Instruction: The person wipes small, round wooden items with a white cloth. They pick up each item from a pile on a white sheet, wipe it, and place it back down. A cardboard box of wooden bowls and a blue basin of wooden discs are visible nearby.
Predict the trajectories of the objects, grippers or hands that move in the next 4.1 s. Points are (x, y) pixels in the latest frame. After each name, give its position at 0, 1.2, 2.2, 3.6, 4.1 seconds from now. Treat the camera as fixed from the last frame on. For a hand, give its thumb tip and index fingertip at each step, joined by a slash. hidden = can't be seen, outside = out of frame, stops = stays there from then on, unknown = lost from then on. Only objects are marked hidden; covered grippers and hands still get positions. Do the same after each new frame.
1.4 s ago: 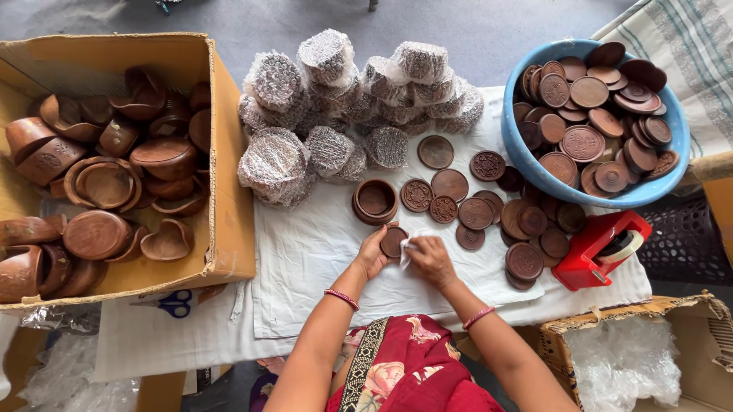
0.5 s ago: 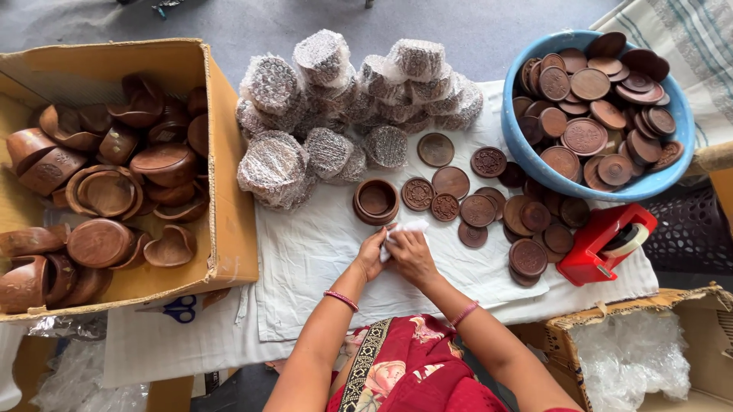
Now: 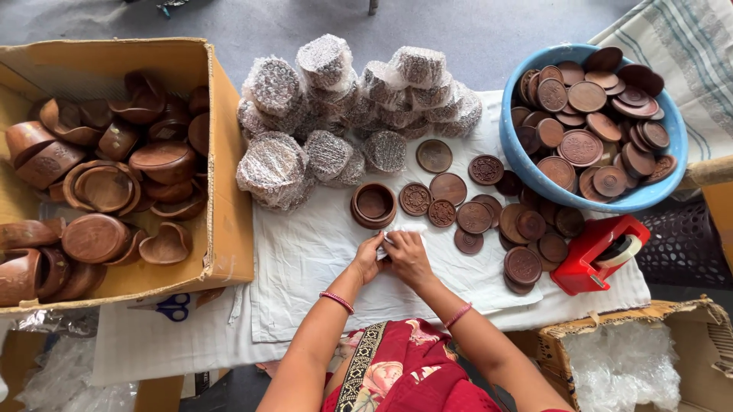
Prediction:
white cloth: (401, 232) (398, 246) (402, 248) (465, 245) (526, 210)
small wooden disc: (384, 246) (386, 245) (390, 250) (372, 202) (371, 203)
left hand: (382, 232)/(395, 234) (382, 231)/(394, 233) (382, 226)/(401, 233) (378, 202)/(369, 190) (406, 226)/(404, 217)
right hand: (390, 257)/(385, 243) (392, 268)/(387, 260) (408, 250)/(405, 239) (468, 234)/(463, 233) (509, 217)/(527, 207)

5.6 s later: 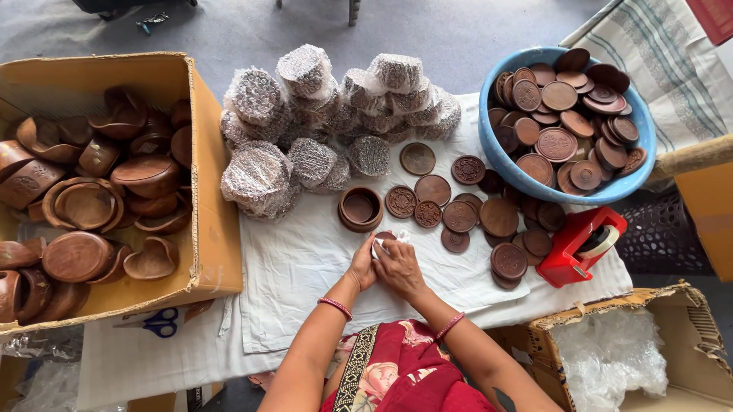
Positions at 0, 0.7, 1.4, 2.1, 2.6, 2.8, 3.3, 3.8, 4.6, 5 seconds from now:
white cloth: (392, 241) (390, 247) (395, 243) (390, 256) (388, 247) (389, 238) (396, 244) (393, 245) (381, 237) (390, 246)
right hand: (379, 261)/(379, 243) (390, 269)/(381, 254) (392, 263)/(390, 257) (398, 246)/(399, 239) (389, 268)/(387, 255) (394, 249)/(391, 242) (395, 245)/(395, 237) (395, 259)/(391, 249) (386, 251)/(381, 239) (391, 264)/(388, 256)

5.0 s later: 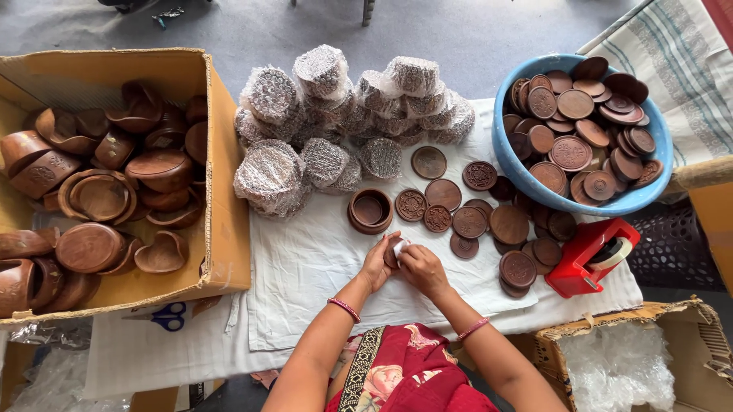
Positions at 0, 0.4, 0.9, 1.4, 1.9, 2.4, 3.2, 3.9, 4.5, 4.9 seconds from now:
white cloth: (400, 247) (396, 240) (420, 274) (435, 270) (499, 200) (551, 125) (546, 154) (470, 206) (415, 229) (421, 238)
small wooden disc: (392, 254) (390, 255) (393, 226) (369, 204) stops
small ringed wooden disc: hidden hidden hidden hidden hidden hidden (561, 126) (419, 238) (403, 234) (404, 236)
left hand: (384, 236)/(400, 233) (384, 235)/(402, 236) (397, 229)/(399, 220) (372, 203)/(370, 185) (409, 231)/(414, 216) (412, 243)/(413, 221) (411, 240)/(407, 225) (420, 231)/(413, 231) (394, 230)/(400, 224) (392, 228)/(401, 225)
right hand: (400, 266)/(398, 257) (394, 258)/(392, 249) (418, 266)/(412, 261) (435, 262)/(431, 257) (505, 195)/(504, 188) (552, 130)/(548, 119) (544, 136)/(550, 130) (452, 214)/(473, 189) (423, 242)/(415, 230) (423, 248)/(418, 238)

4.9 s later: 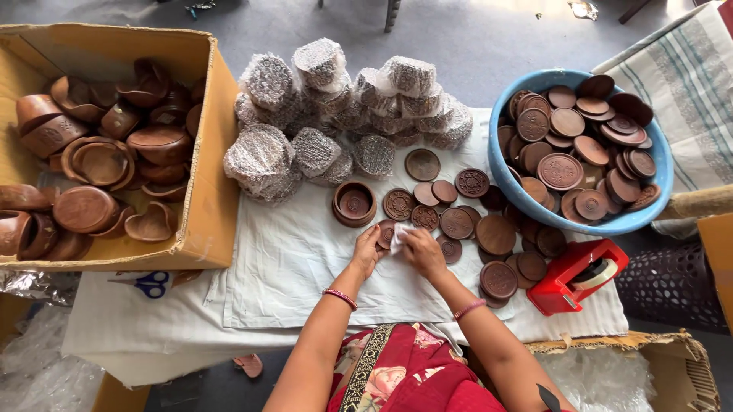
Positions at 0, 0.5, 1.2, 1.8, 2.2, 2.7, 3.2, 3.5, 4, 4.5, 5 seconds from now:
white cloth: (400, 237) (403, 237) (383, 226) (393, 224) (404, 242) (388, 247) (407, 213) (406, 185) (395, 188) (406, 174) (393, 183)
small ringed wooden disc: (386, 235) (387, 236) (378, 239) (380, 238) (386, 238) (385, 235) (389, 226) (391, 204) (380, 185) (384, 193) (376, 188)
left hand: (375, 225)/(385, 223) (376, 225)/(385, 225) (374, 225)/(384, 226) (375, 224)/(386, 226) (376, 226)/(387, 224) (373, 225)/(383, 222) (375, 223)/(384, 220) (381, 190)/(393, 187) (351, 177)/(388, 170) (347, 179)/(388, 170) (342, 178)/(386, 170)
right hand: (401, 248)/(397, 237) (401, 248)/(398, 240) (382, 242)/(380, 233) (388, 241)/(386, 234) (401, 256)/(401, 251) (392, 264)/(390, 258) (409, 225)/(410, 220) (400, 208)/(397, 191) (382, 214)/(374, 200) (396, 199)/(389, 183) (385, 213)/(375, 196)

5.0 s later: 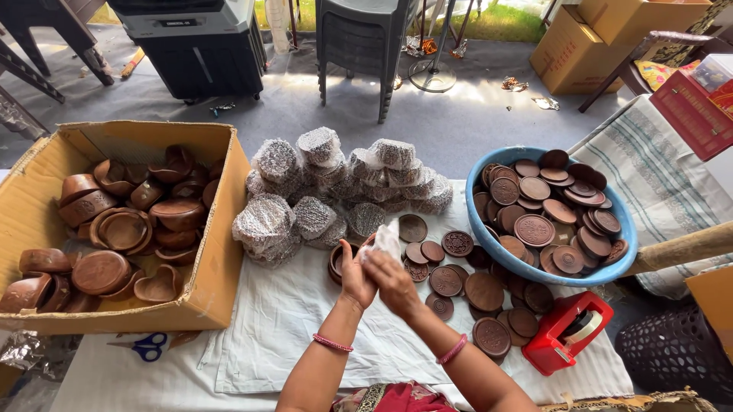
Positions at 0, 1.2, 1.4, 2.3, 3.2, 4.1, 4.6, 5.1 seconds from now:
white cloth: (383, 243) (380, 247) (384, 246) (388, 263) (384, 246) (425, 260) (425, 245) (435, 248)
small ringed wooden disc: (369, 250) (365, 255) (365, 251) (371, 254) (371, 263) (374, 252) (348, 253) (344, 258)
left hand: (339, 241)/(378, 234) (337, 239)/(379, 232) (339, 238)/(378, 231) (368, 241)/(371, 238) (354, 248)/(380, 236) (388, 251)/(388, 239) (374, 271)/(360, 240) (385, 272)/(371, 245)
right hand: (377, 271)/(368, 255) (371, 274)/(364, 258) (368, 274)/(361, 259) (383, 258)/(385, 246) (374, 271)/(376, 242) (436, 243)/(426, 244) (421, 243)/(431, 233) (429, 257)/(435, 246)

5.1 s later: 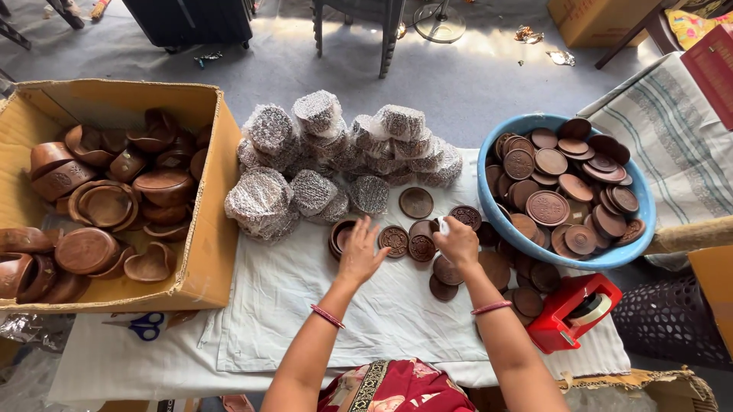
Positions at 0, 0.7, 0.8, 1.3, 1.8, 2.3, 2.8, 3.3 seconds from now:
white cloth: (442, 225) (390, 239) (391, 256) (383, 244) (384, 255) (380, 247) (387, 234) (380, 233)
small reddish wooden disc: (438, 228) (388, 235) (373, 258) (380, 257) (382, 258) (384, 258) (386, 259) (377, 248)
left hand: (389, 250)/(375, 222) (385, 248)/(390, 243) (368, 243)/(389, 237) (357, 244)/(386, 236) (352, 242)/(384, 233) (361, 239)/(378, 229) (369, 240)/(391, 234) (362, 226)/(374, 220)
right hand: (436, 235)/(442, 223) (387, 251)/(394, 233) (378, 266)/(384, 243) (380, 261)/(383, 237) (367, 267)/(374, 237) (383, 242)/(377, 232) (395, 228)/(391, 226) (379, 241)/(382, 222)

